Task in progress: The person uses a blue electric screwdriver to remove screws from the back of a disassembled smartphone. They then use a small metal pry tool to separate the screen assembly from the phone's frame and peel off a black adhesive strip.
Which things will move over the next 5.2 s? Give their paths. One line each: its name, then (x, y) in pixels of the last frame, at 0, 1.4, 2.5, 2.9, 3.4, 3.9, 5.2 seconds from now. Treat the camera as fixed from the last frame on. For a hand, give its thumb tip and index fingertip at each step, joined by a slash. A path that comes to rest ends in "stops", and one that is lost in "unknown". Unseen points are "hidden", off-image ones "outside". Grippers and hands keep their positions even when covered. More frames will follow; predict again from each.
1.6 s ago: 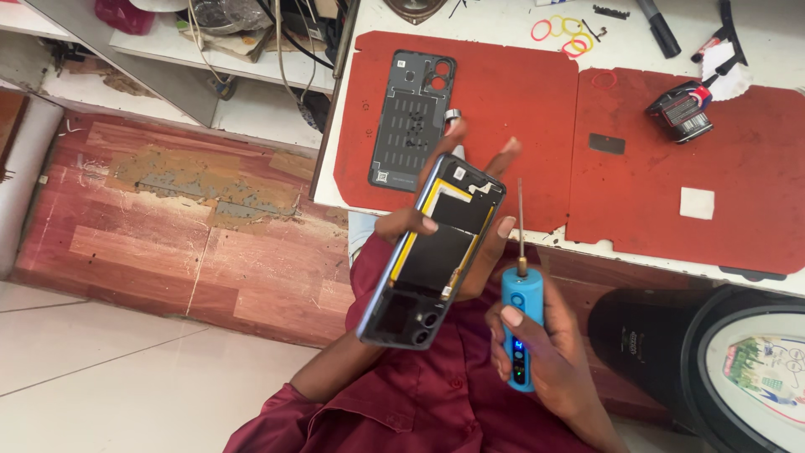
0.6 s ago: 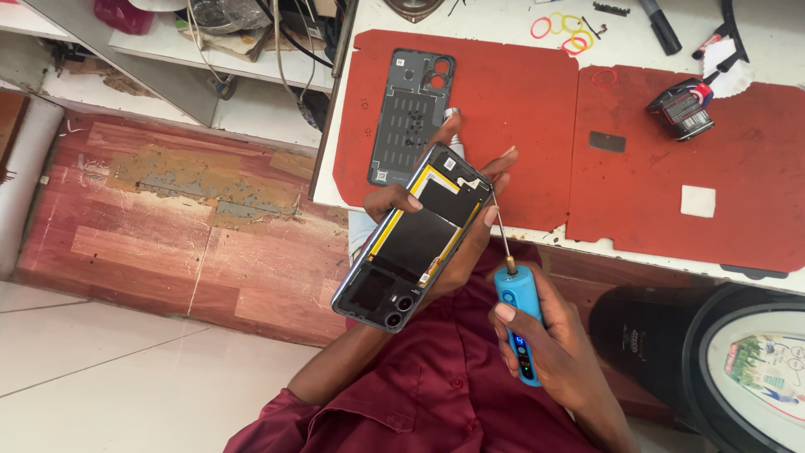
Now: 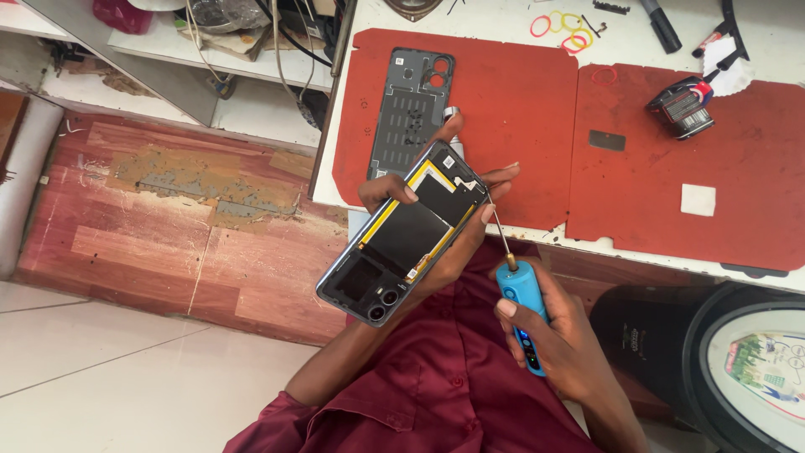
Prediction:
blue-framed smartphone without back cover: (404, 234) (539, 133) (539, 137) (550, 129) stops
blue electric screwdriver: (525, 315) (595, 296) (627, 216) (642, 175) (640, 194) (531, 289) (569, 349)
left hand: (491, 208)/(435, 174) (573, 145)/(513, 72) (548, 137)/(508, 87) (574, 248)/(589, 203) (540, 232)/(553, 215) (552, 164)/(566, 151) (443, 271)/(470, 254)
right hand: (504, 301)/(495, 280) (588, 274)/(577, 241) (743, 207)/(650, 153) (784, 205)/(686, 141) (765, 226)/(677, 147) (567, 251)/(522, 221) (541, 326)/(522, 331)

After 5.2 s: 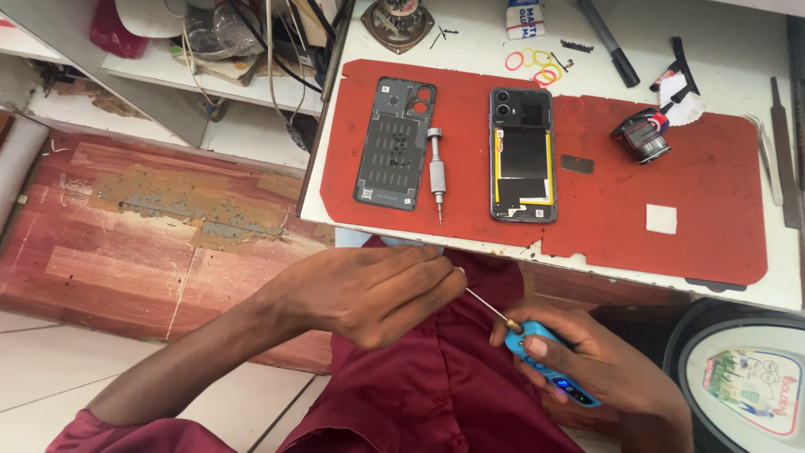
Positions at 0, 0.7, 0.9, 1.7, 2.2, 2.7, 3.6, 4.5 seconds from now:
blue-framed smartphone without back cover: (522, 155) (522, 155) (522, 155) (522, 155) (521, 134) (514, 125) (488, 119) (422, 99)
blue electric screwdriver: (548, 362) (771, 248) (760, 189) (736, 173) (730, 168) stops
left hand: (427, 283)/(453, 266) (174, 105)/(175, 104) (217, 182)/(215, 175) (218, 155)/(220, 142) (411, 131)/(413, 114) (415, 136)/(418, 119) (472, 121)/(485, 103) (432, 94)/(429, 69)
right hand: (521, 338)/(504, 345) (741, 212)/(782, 191) (724, 173)/(786, 134) (732, 139)/(788, 110) (481, 152)/(553, 85) (483, 165)/(585, 58) (507, 138)/(570, 51) (566, 160)/(579, 142)

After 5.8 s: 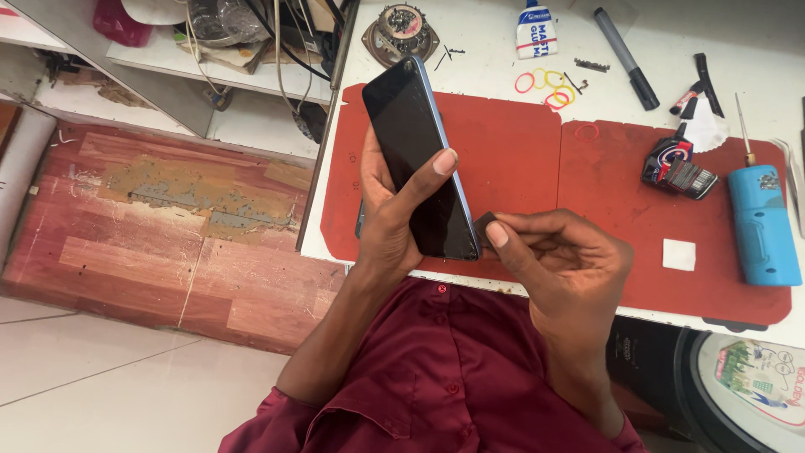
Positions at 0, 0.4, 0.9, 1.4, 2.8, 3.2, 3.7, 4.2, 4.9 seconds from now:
blue-framed smartphone without back cover: (421, 159) (415, 158) (405, 157) (392, 154) (331, 159) (333, 160) (338, 164) stops
small flat metal pry blade: (485, 226) (483, 229) (476, 227) (467, 221) (558, 198) stops
left hand: (448, 158)/(418, 108) (446, 161)/(411, 108) (444, 162)/(399, 106) (443, 156)/(377, 105) (369, 152)/(318, 93) (367, 149)/(329, 98) (376, 154)/(333, 99) (380, 158)/(336, 106) (372, 157)/(330, 104)
right hand: (500, 231)/(505, 220) (495, 234)/(501, 222) (483, 236)/(494, 231) (462, 236)/(471, 231) (400, 224)/(394, 204) (400, 224)/(393, 204) (395, 221)/(393, 194) (408, 229)/(398, 196) (409, 221)/(397, 199)

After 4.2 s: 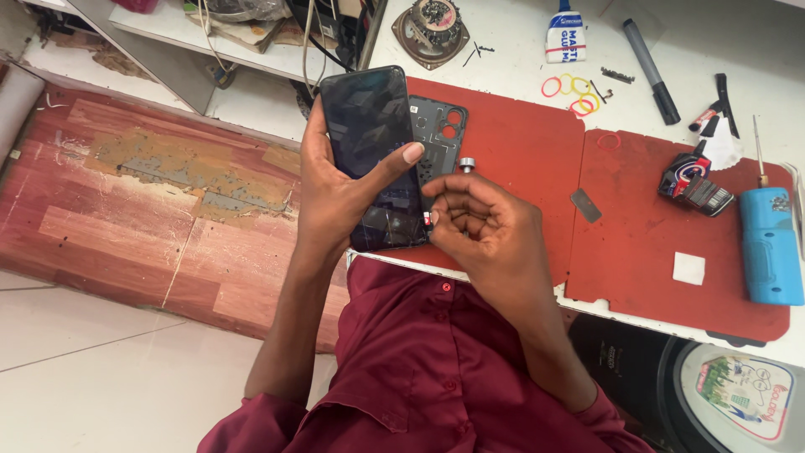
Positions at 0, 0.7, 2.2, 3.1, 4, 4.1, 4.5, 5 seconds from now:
blue-framed smartphone without back cover: (374, 159) (369, 157) (405, 126) (429, 146) (433, 150) (429, 147) (431, 150) (425, 153)
small flat metal pry blade: (585, 205) (585, 205) (588, 205) (575, 210) (492, 218) stops
left hand: (418, 149)/(376, 92) (409, 147)/(369, 89) (424, 134)/(396, 83) (455, 144)/(420, 76) (457, 135)/(423, 83) (456, 135)/(416, 83) (460, 136)/(424, 92) (456, 136)/(409, 86)
right hand: (434, 224)/(427, 190) (438, 216)/(426, 193) (591, 211)/(619, 203) (573, 225)/(597, 217) (498, 229)/(508, 203) (496, 233)/(505, 215) (506, 226)/(514, 209) (496, 230)/(506, 223)

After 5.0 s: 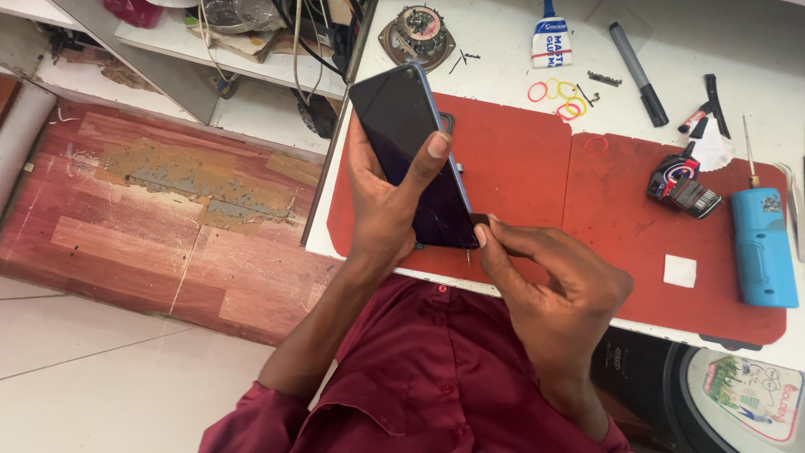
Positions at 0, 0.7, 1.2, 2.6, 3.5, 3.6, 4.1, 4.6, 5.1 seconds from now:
blue-framed smartphone without back cover: (414, 156) (400, 156) (401, 161) (431, 179) (456, 195) (456, 206) (451, 198) (453, 210) (463, 210)
small flat metal pry blade: (479, 220) (473, 213) (473, 212) (489, 219) (514, 196) (520, 199) (533, 228) (517, 183) (524, 190)
left hand: (443, 139)/(398, 91) (439, 151)/(390, 113) (432, 152)/(382, 107) (466, 179)/(430, 130) (475, 200)/(440, 137) (479, 206)/(447, 143) (476, 187)/(450, 131) (474, 199)/(454, 149) (492, 213)/(464, 151)
right hand: (484, 231)/(494, 224) (467, 218)/(478, 212) (479, 222)/(486, 210) (487, 220)/(503, 225) (514, 206)/(530, 205) (525, 209)/(534, 199) (544, 222)/(566, 226) (521, 192)/(536, 182) (517, 192)/(536, 202)

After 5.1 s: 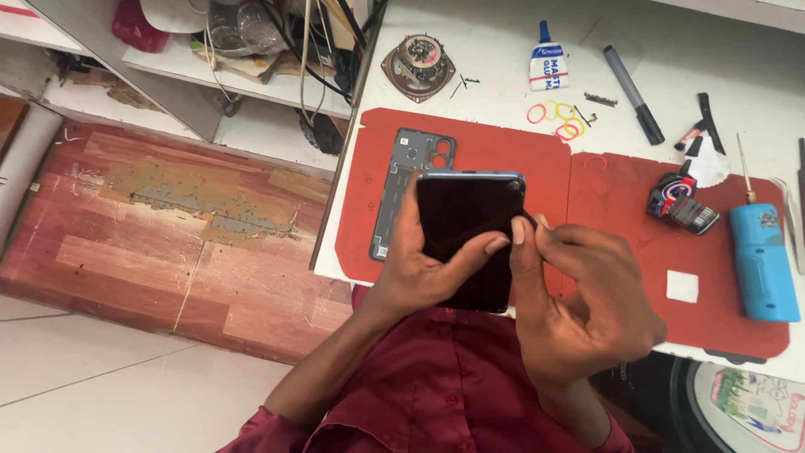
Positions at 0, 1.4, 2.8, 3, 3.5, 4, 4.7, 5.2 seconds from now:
blue-framed smartphone without back cover: (469, 237) (479, 268) (491, 290) (491, 289) (500, 286) (511, 285) (515, 284) (524, 295)
small flat metal pry blade: (528, 219) (564, 232) (578, 283) (578, 275) (577, 287) (582, 292) (578, 289) (578, 274)
left hand: (497, 239)/(468, 179) (502, 257)/(488, 203) (515, 303)/(505, 238) (517, 297)/(510, 235) (523, 309)/(503, 225) (523, 313)/(513, 247) (531, 319)/(518, 257) (535, 332)/(525, 277)
right hand: (522, 221)/(541, 232) (573, 237)/(590, 207) (594, 284)/(610, 273) (588, 280)/(604, 273) (588, 296)/(609, 296) (597, 310)/(610, 296) (591, 299)/(599, 281) (591, 282)/(606, 259)

